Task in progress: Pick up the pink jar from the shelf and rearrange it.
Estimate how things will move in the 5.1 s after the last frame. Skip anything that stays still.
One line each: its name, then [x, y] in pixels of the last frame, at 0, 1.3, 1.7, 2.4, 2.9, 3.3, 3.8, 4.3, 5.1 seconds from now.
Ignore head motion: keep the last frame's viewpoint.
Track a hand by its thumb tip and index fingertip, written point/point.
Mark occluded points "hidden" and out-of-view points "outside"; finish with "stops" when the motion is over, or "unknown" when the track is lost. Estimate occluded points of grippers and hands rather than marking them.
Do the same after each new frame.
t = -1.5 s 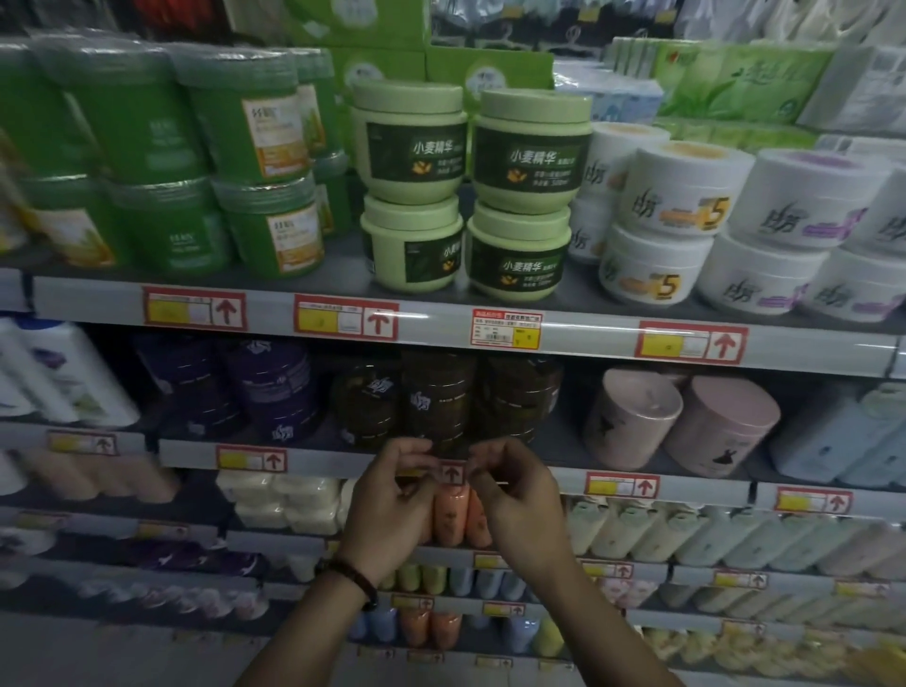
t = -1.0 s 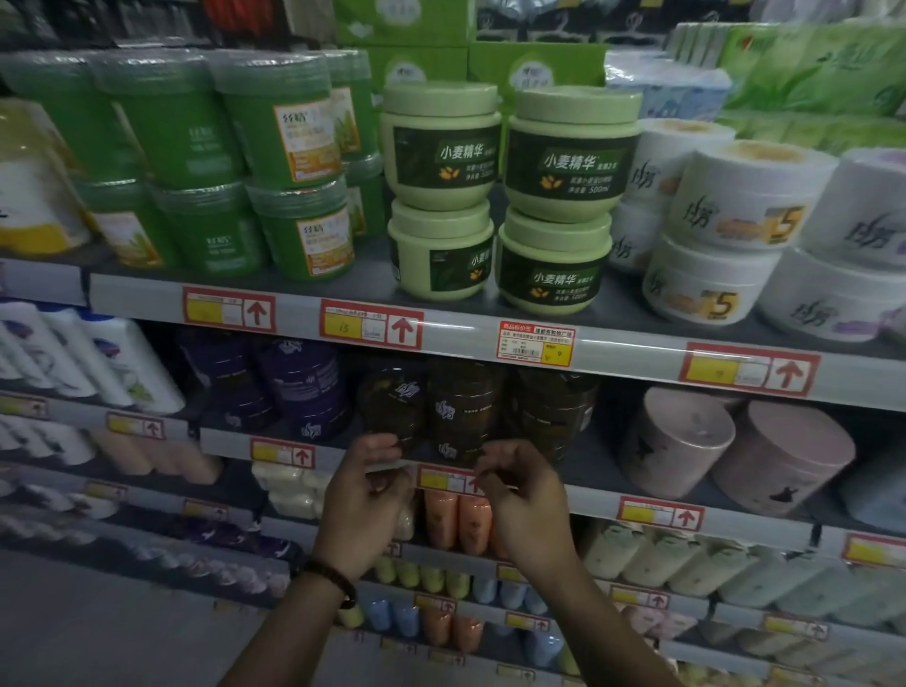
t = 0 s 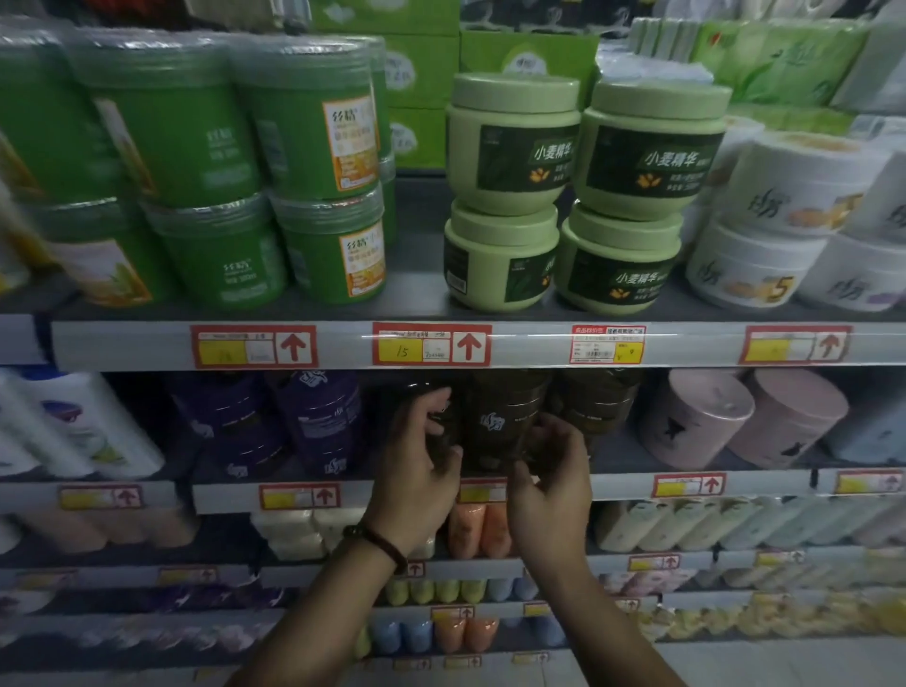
left hand: [452, 453]/[448, 392] [481, 437]/[472, 367] [512, 449]/[504, 406] [623, 455]/[570, 378] [616, 478]/[569, 391] [630, 495]/[584, 404] [599, 473]/[561, 396] [593, 489]/[563, 400] [601, 493]/[557, 407]
right hand: [519, 458]/[539, 417] [531, 463]/[541, 400] [596, 460]/[603, 431] [616, 446]/[638, 392] [631, 453]/[633, 389] [624, 450]/[623, 382] [639, 455]/[633, 391] [632, 460]/[620, 393] [632, 472]/[619, 407]

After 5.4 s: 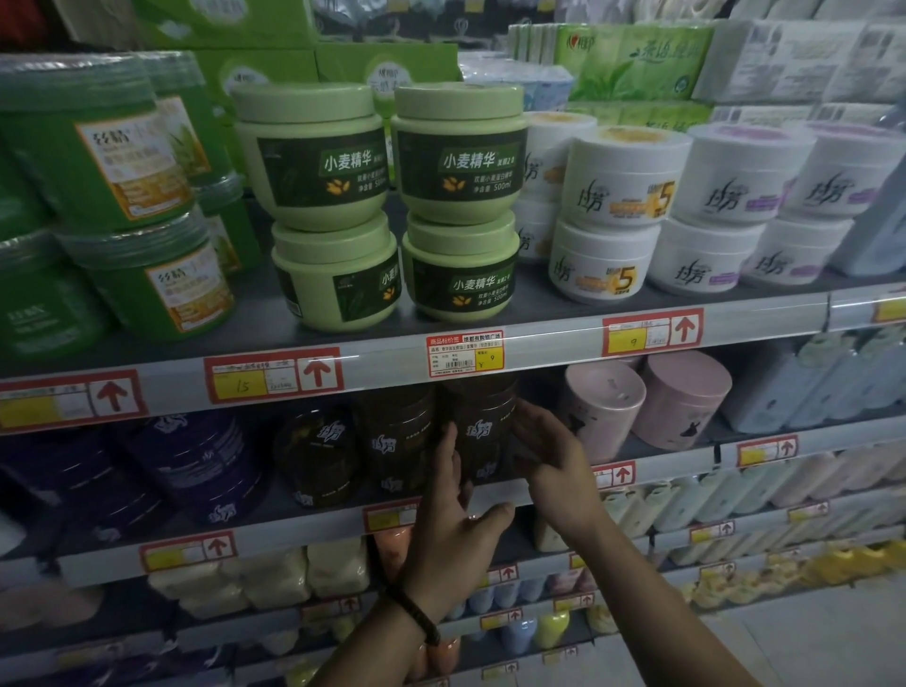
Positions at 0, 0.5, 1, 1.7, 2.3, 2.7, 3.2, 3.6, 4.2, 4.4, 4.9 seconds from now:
left hand: [509, 505]/[456, 419] [514, 517]/[468, 430] [509, 515]/[460, 436] [498, 508]/[459, 437] [509, 509]/[483, 448] [554, 496]/[532, 431] [606, 481]/[566, 415] [604, 457]/[567, 397] [611, 396]/[593, 369] [593, 391]/[586, 370] [575, 378]/[577, 383]
right hand: [533, 477]/[515, 407] [528, 473]/[513, 400] [517, 477]/[501, 417] [518, 492]/[508, 417] [530, 474]/[526, 427] [572, 469]/[573, 419] [625, 465]/[631, 421] [638, 446]/[648, 407] [650, 424]/[650, 385] [632, 420]/[635, 376] [593, 427]/[629, 374]

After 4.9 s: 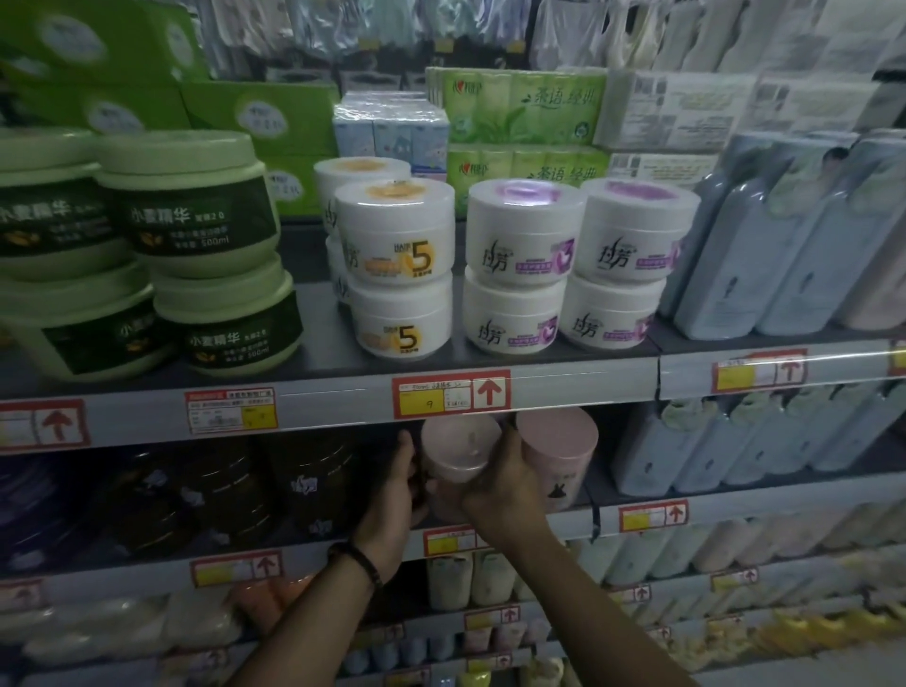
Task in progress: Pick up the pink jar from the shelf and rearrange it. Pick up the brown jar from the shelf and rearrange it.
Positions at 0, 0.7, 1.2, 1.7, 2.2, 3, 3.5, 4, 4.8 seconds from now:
left hand: [406, 433]/[433, 435] [406, 435]/[439, 436] [409, 458]/[428, 452] [404, 471]/[465, 495] [412, 477]/[477, 493] [419, 461]/[450, 467] [435, 448]/[437, 438] [471, 447]/[438, 419] [496, 459]/[456, 409]
right hand: [434, 486]/[491, 428] [422, 461]/[492, 426] [434, 452]/[501, 418] [446, 466]/[501, 438] [459, 468]/[498, 454] [472, 479]/[485, 452] [451, 497]/[493, 424] [445, 514]/[495, 442] [470, 516]/[501, 466]

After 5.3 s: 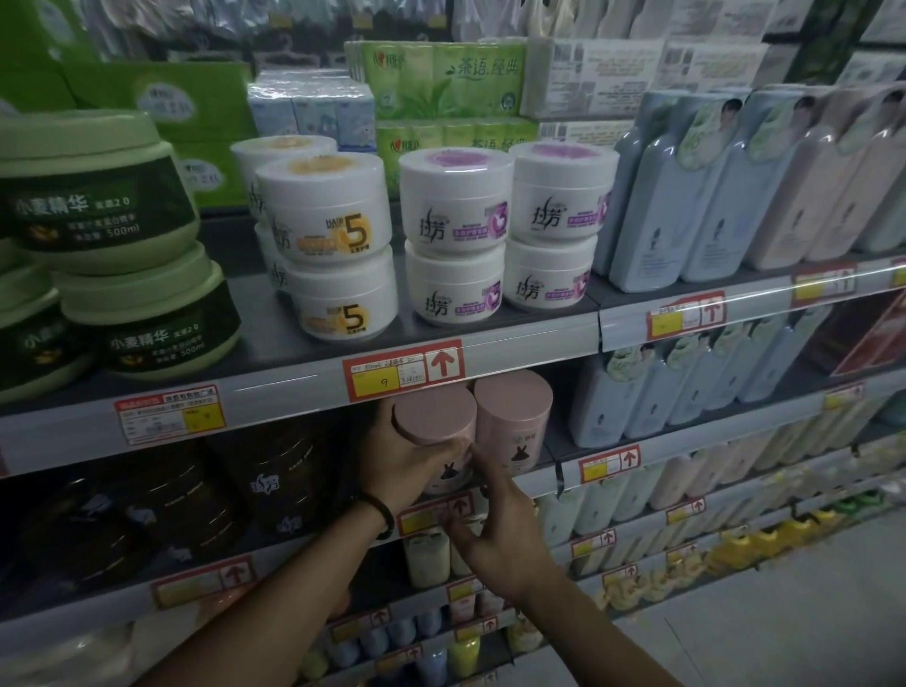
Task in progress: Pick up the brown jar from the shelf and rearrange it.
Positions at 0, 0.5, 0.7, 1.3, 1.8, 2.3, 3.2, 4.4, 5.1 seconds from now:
pink jar: [437, 435] [437, 436] [438, 436] [440, 434] [481, 424] stops
stack of white jars with purple labels: [555, 235] [555, 235] [555, 235] [555, 235] [555, 235] [555, 235] [557, 237] [569, 235] [575, 230]
left hand: [468, 441]/[422, 387] [467, 447]/[418, 393] [465, 447]/[419, 392] [459, 449]/[409, 395] [534, 461]/[478, 385] [621, 362]/[558, 261] [637, 345]/[577, 235] [665, 330]/[584, 217] [694, 310]/[583, 187]
right hand: [446, 510]/[470, 442] [448, 519]/[468, 448] [447, 518]/[468, 448] [490, 467]/[492, 424] [550, 386]/[557, 354] [588, 304]/[613, 266] [586, 313]/[585, 250] [596, 298]/[612, 217] [603, 282]/[604, 194]

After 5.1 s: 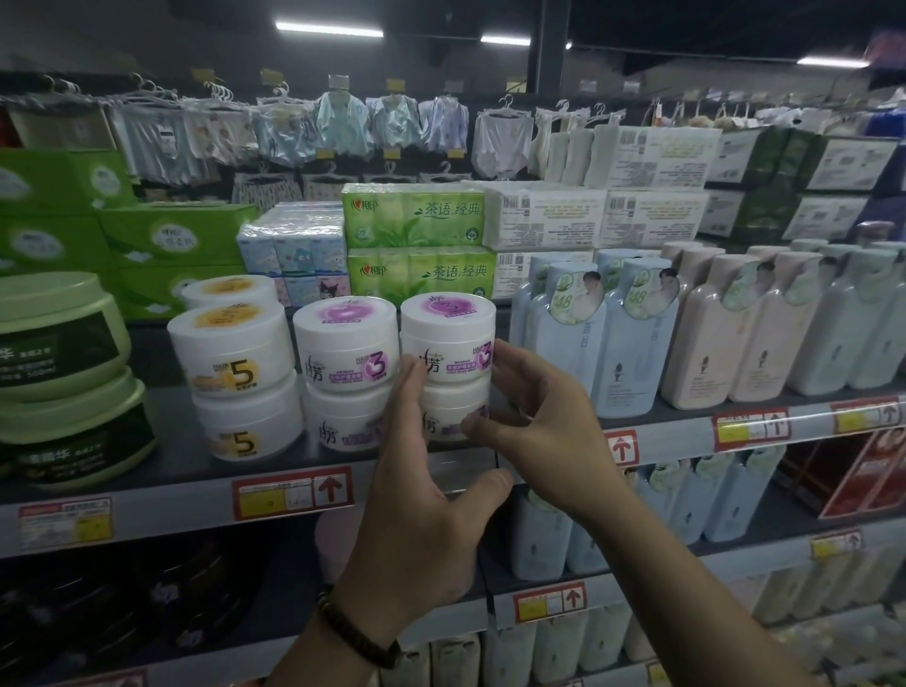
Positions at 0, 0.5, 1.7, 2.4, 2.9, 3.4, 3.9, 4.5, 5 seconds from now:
left hand: [512, 474]/[431, 348] [509, 476]/[432, 353] [344, 455]/[309, 378] [345, 473]/[319, 385] [346, 482]/[315, 384] [350, 499]/[321, 390] [333, 491]/[312, 397] [251, 489]/[229, 427] [195, 477]/[141, 397]
right hand: [469, 427]/[487, 342] [469, 419]/[496, 342] [381, 442]/[397, 398] [370, 459]/[391, 396] [360, 462]/[391, 395] [360, 475]/[390, 406] [378, 462]/[393, 409] [305, 463]/[313, 426] [254, 472]/[275, 412]

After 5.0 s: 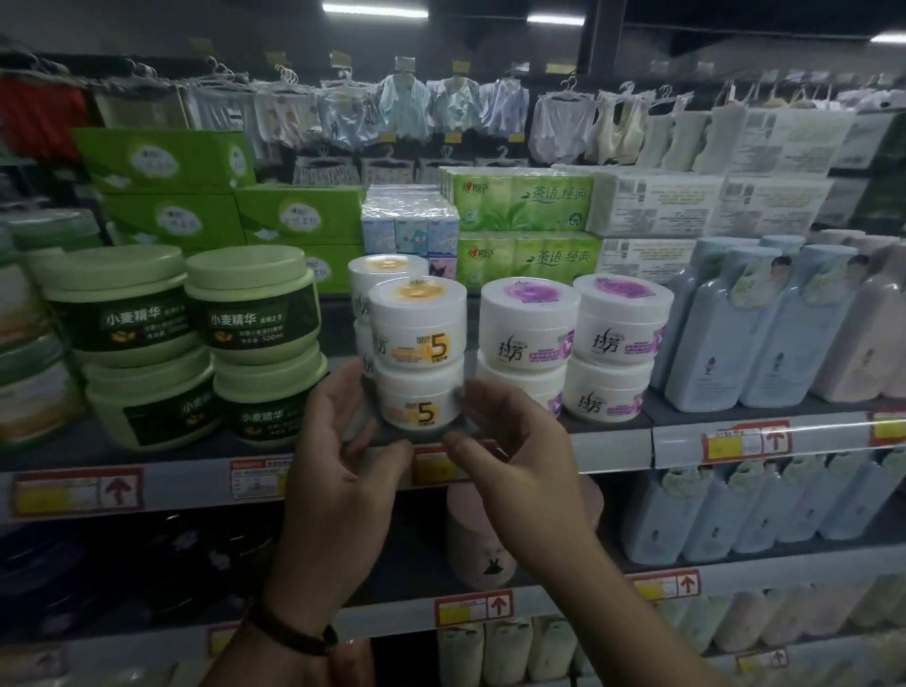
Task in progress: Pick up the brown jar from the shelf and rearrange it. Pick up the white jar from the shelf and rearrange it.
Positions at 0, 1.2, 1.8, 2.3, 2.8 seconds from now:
stack of white jars with yellow labels: [419, 361] [413, 361] [408, 365] stops
left hand: [408, 441]/[371, 363] [379, 453]/[391, 343] [367, 471]/[387, 347] [360, 476]/[373, 353] [367, 435]/[345, 357]
right hand: [454, 440]/[465, 385] [428, 422]/[431, 370] [456, 436]/[418, 377] [450, 440]/[415, 379] [460, 396]/[459, 347]

